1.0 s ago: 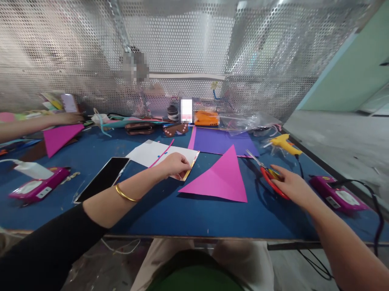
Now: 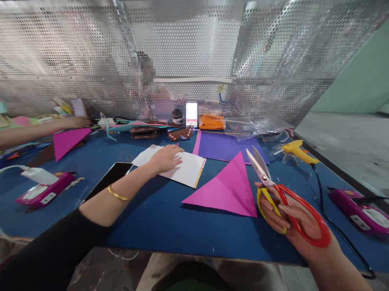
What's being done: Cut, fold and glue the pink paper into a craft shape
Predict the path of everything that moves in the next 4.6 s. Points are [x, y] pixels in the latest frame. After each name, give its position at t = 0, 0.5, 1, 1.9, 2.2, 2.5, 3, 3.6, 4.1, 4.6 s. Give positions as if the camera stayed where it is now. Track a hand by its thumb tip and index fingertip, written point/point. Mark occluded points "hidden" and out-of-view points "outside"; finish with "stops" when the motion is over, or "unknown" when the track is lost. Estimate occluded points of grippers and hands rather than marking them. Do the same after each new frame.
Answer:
scissors with red and yellow handles: [275, 192] [282, 193] [278, 192] [285, 178] [272, 155] [244, 146] [232, 159] [249, 161] [252, 145] [228, 162]
printed paper sheet with white back: [173, 165] [178, 163] [174, 143] [166, 92] [162, 127] [161, 194] [171, 207] [172, 191] [171, 120] [191, 140]
thin pink paper strip: [162, 161] [157, 161] [155, 156] [180, 189] stops
left hand: [180, 162]/[182, 154] [186, 154]/[183, 148] [180, 129]/[177, 131] [152, 80]/[152, 74] [153, 90]/[153, 87] [167, 148]/[164, 147] [180, 166]/[179, 166] [175, 148]/[172, 146] [165, 102]/[166, 107] [183, 126]/[183, 122]
right hand: [275, 202]/[261, 183] [280, 204]/[266, 186] [278, 203]/[264, 185] [275, 190]/[266, 173] [254, 162]/[260, 147] [223, 158]/[237, 138] [217, 164]/[226, 154] [240, 165]/[231, 154] [242, 141]/[231, 141] [212, 161]/[220, 159]

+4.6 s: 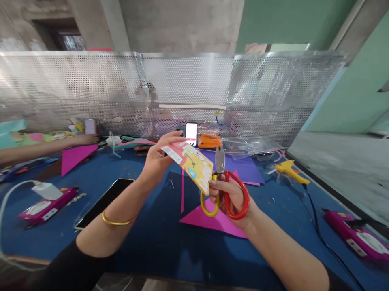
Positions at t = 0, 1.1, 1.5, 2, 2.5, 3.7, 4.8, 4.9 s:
scissors with red and yellow handles: [222, 181] [220, 184] [222, 180] [242, 224] [238, 224] stops
printed paper sheet with white back: [190, 162] [190, 172] [190, 171] [187, 173] [188, 173] stops
left hand: [184, 151]/[183, 146] [188, 180]/[183, 185] [194, 187]/[192, 184] [192, 185]/[189, 183] [194, 188]/[191, 187] [196, 192]/[193, 190] [197, 189]/[196, 192] [197, 190]/[197, 193]
right hand: [208, 181]/[216, 178] [204, 185]/[210, 179] [213, 176]/[216, 174] [240, 242]/[236, 233] [228, 235]/[223, 219] [227, 235]/[226, 226] [231, 239]/[227, 226] [232, 241]/[227, 228]

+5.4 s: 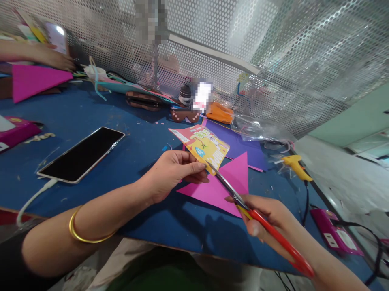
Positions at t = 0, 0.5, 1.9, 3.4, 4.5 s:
right hand: [246, 225]/[224, 205] [244, 230]/[233, 217] [251, 233]/[232, 209] [254, 234]/[234, 212] [239, 223]/[235, 211]

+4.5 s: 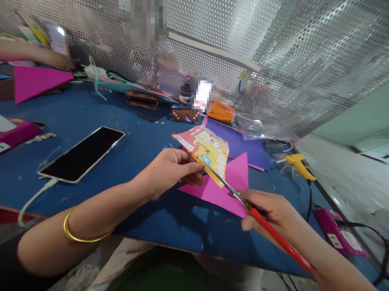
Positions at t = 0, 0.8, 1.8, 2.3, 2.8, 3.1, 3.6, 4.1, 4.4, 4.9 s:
left hand: [206, 166]/[204, 174] [206, 163]/[204, 169] [206, 164]/[203, 172] [208, 167]/[205, 175] [208, 168]/[205, 175] [205, 162]/[202, 168] [206, 164]/[202, 171] [207, 168]/[206, 177] [205, 163]/[203, 167] [205, 159]/[200, 161]
right hand: [239, 224]/[235, 211] [242, 225]/[235, 210] [243, 228]/[235, 214] [238, 226]/[232, 208] [235, 225]/[232, 210] [237, 222]/[234, 209] [243, 227]/[233, 210] [231, 217]/[226, 198] [231, 214]/[224, 196] [238, 217]/[229, 203]

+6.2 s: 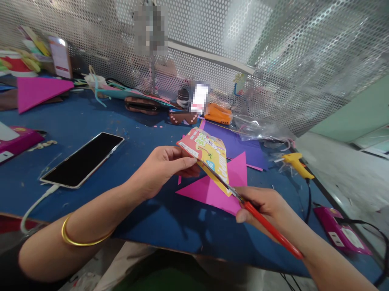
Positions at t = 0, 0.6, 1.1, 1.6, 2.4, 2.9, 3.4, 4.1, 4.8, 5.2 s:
scissors with red and yellow handles: [243, 202] [241, 200] [240, 200] [239, 201] [238, 200] [238, 199] [247, 200] [275, 199] [254, 195] [250, 196]
left hand: [202, 160]/[199, 163] [202, 160]/[198, 164] [201, 160]/[198, 166] [200, 161]/[197, 166] [199, 163]/[199, 169] [201, 161]/[200, 168] [202, 157]/[197, 168] [196, 153]/[194, 167] [194, 151]/[193, 163] [197, 154]/[194, 170]
right hand: [233, 217]/[233, 210] [237, 221]/[230, 206] [232, 216]/[232, 210] [234, 221]/[231, 211] [230, 215]/[242, 212] [235, 218]/[235, 209] [250, 222]/[243, 215] [300, 206]/[252, 206] [260, 218]/[255, 212] [249, 213]/[250, 211]

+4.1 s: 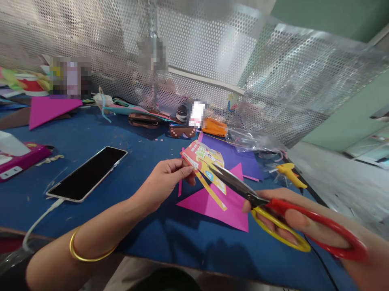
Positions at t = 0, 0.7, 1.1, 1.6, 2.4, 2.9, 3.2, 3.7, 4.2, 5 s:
scissors with red and yellow handles: [267, 208] [249, 204] [246, 205] [240, 203] [235, 200] [232, 197] stops
left hand: [197, 166]/[195, 180] [195, 165]/[194, 176] [198, 168]/[195, 182] [199, 173]/[197, 182] [192, 161]/[191, 167] [191, 160]/[191, 164] [193, 162]/[192, 165] stops
right hand: [285, 212]/[249, 216] [253, 223]/[252, 222] [244, 220]/[248, 221] [234, 218]/[236, 216] [230, 217]/[231, 213] [236, 214]/[231, 209] [232, 212]/[231, 209] [229, 213]/[227, 212] [236, 218]/[234, 214] [233, 211]/[222, 209]

